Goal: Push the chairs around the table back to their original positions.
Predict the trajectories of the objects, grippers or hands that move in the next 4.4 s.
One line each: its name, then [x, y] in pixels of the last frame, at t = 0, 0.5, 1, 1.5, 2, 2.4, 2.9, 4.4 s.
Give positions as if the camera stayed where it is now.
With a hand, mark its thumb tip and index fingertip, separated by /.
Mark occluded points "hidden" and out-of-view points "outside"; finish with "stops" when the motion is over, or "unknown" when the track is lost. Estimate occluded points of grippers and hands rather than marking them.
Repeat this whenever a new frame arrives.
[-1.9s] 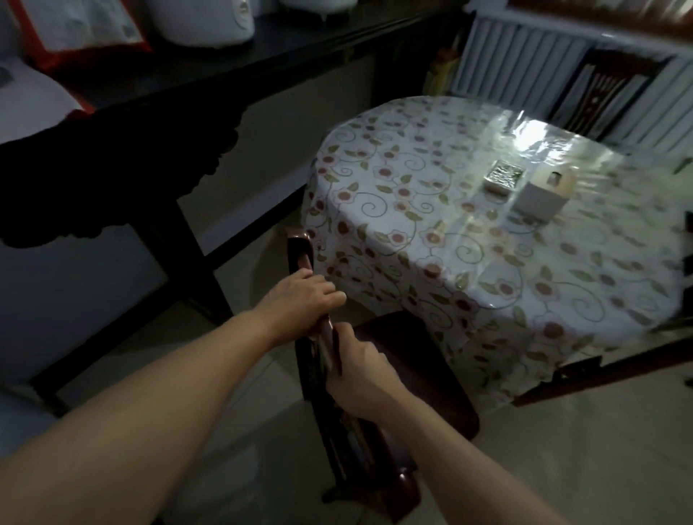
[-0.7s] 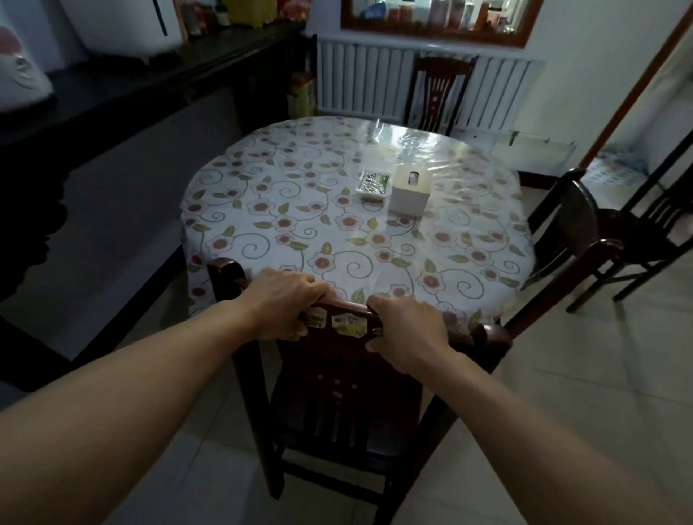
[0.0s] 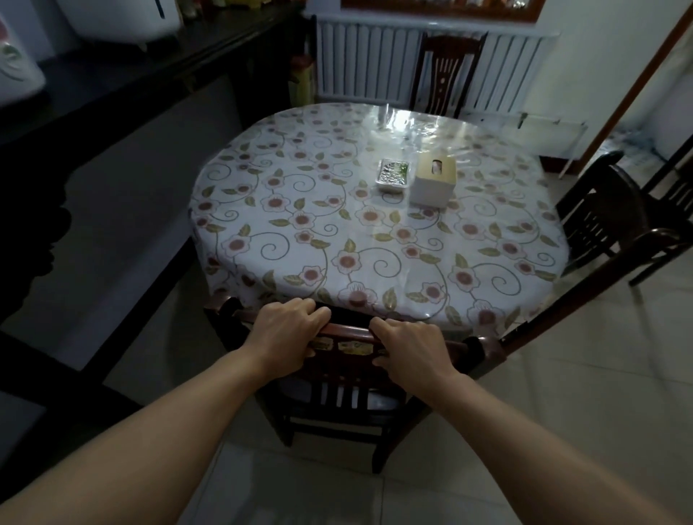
dark wooden chair with several stickers: [341, 379] [337, 413] [333, 421] [324, 385] [316, 381] [312, 391] [315, 401] [462, 401]
left hand: [301, 371]/[311, 328] [273, 426]/[290, 382] [289, 398]/[299, 364] [271, 362]/[284, 334] [258, 367]/[271, 338] [257, 369]/[265, 344] [266, 360]/[272, 340] [620, 327]/[609, 264]
right hand: [367, 351]/[372, 325] [362, 397]/[357, 356] [387, 410]/[378, 391] [383, 371]/[376, 350] [370, 371]/[366, 351] [366, 378]/[366, 359] [372, 391]/[375, 358] [632, 360]/[666, 297]

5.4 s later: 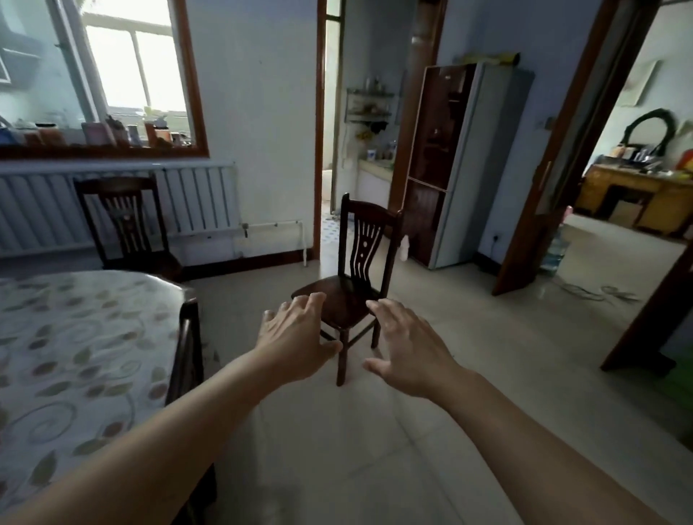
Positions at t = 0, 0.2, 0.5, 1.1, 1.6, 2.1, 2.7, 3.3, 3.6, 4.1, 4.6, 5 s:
dark wooden chair with one torn label: [352, 281] [352, 281] [352, 281] [352, 281] [352, 281] [352, 281] [352, 281] [354, 272] [351, 272] [332, 280] [288, 291] [237, 309]
left hand: [343, 338]/[324, 286] [398, 293]/[382, 254] [450, 257]/[433, 229] [435, 210]/[418, 196] [422, 194]/[406, 184] [393, 190]/[378, 184] [378, 200]/[365, 202] [379, 215]/[374, 216] [374, 214]/[368, 214] [350, 215]/[345, 212] [297, 218]/[288, 215] [247, 234]/[236, 230]
right hand: [356, 357]/[366, 293] [403, 309]/[407, 260] [452, 264]/[449, 227] [440, 215]/[436, 192] [426, 197]/[417, 181] [394, 191]/[383, 183] [373, 203]/[360, 197] [365, 211]/[364, 211] [361, 209]/[358, 209] [342, 209]/[336, 207] [293, 212]/[283, 209] [243, 225]/[232, 222]

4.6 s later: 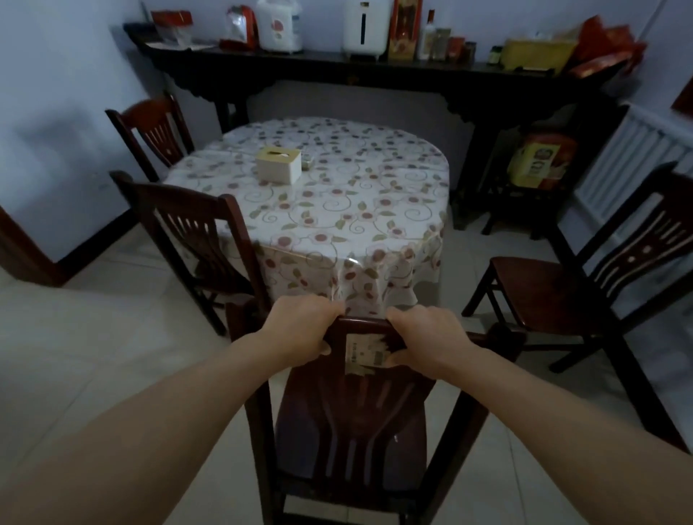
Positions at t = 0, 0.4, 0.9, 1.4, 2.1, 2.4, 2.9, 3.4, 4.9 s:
dark wooden chair with one torn label: [357, 417] [355, 339] [341, 317] [335, 322] [339, 327] [330, 319] [325, 313] [340, 307] [337, 315]
left hand: [332, 338]/[341, 315] [327, 251]/[332, 233] [307, 220]/[316, 209] [303, 231]/[313, 226] [285, 236]/[295, 233] [277, 229]/[287, 221] [271, 227]/[281, 219] [286, 217]/[294, 213] [411, 194]/[416, 158]
right hand: [383, 354]/[388, 323] [363, 253]/[365, 235] [343, 231]/[343, 221] [342, 242]/[340, 231] [364, 268]/[361, 247] [351, 261]/[350, 240] [341, 258]/[340, 237] [354, 232]/[355, 221] [436, 204]/[448, 164]

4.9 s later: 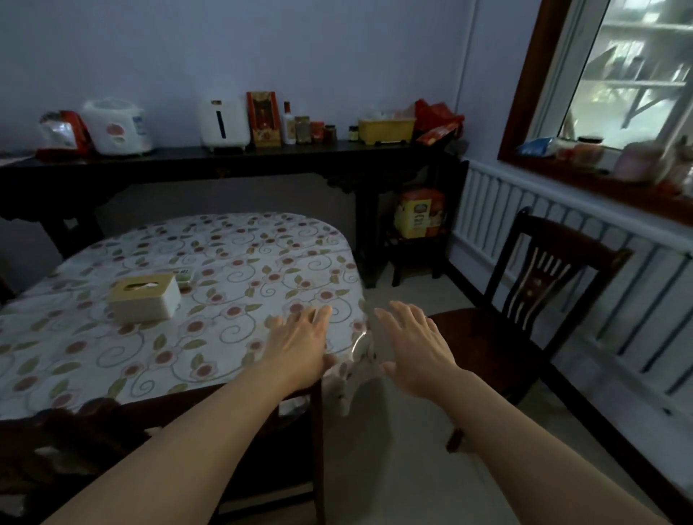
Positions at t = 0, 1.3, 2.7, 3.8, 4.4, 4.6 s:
dark wooden chair with plain slatted back: [518, 325] [518, 325] [487, 328] [435, 335] [395, 309] [384, 303]
left hand: [340, 350]/[330, 297] [558, 238]/[537, 220] [587, 247]/[571, 245] [492, 243]/[483, 239] [440, 221]/[430, 216] [428, 217]/[419, 213]
right hand: [376, 360]/[373, 301] [584, 237]/[565, 212] [561, 233]/[547, 233] [493, 238]/[481, 229] [443, 217]/[428, 210] [429, 212]/[415, 205]

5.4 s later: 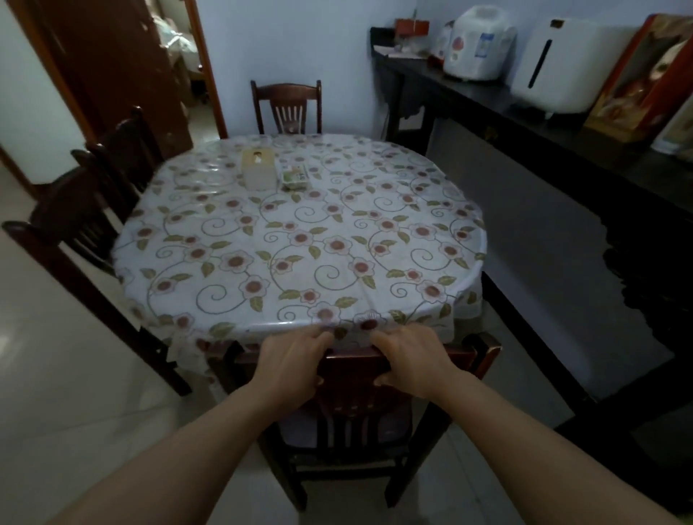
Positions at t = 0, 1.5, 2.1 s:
dark wooden chair with plain slatted back: [352, 411] [379, 391] [385, 405]
left hand: [326, 370]/[333, 339] [338, 402]/[345, 375] [343, 370]/[348, 351]
right hand: [370, 374]/[375, 342] [404, 367]/[396, 345] [408, 371]/[407, 335]

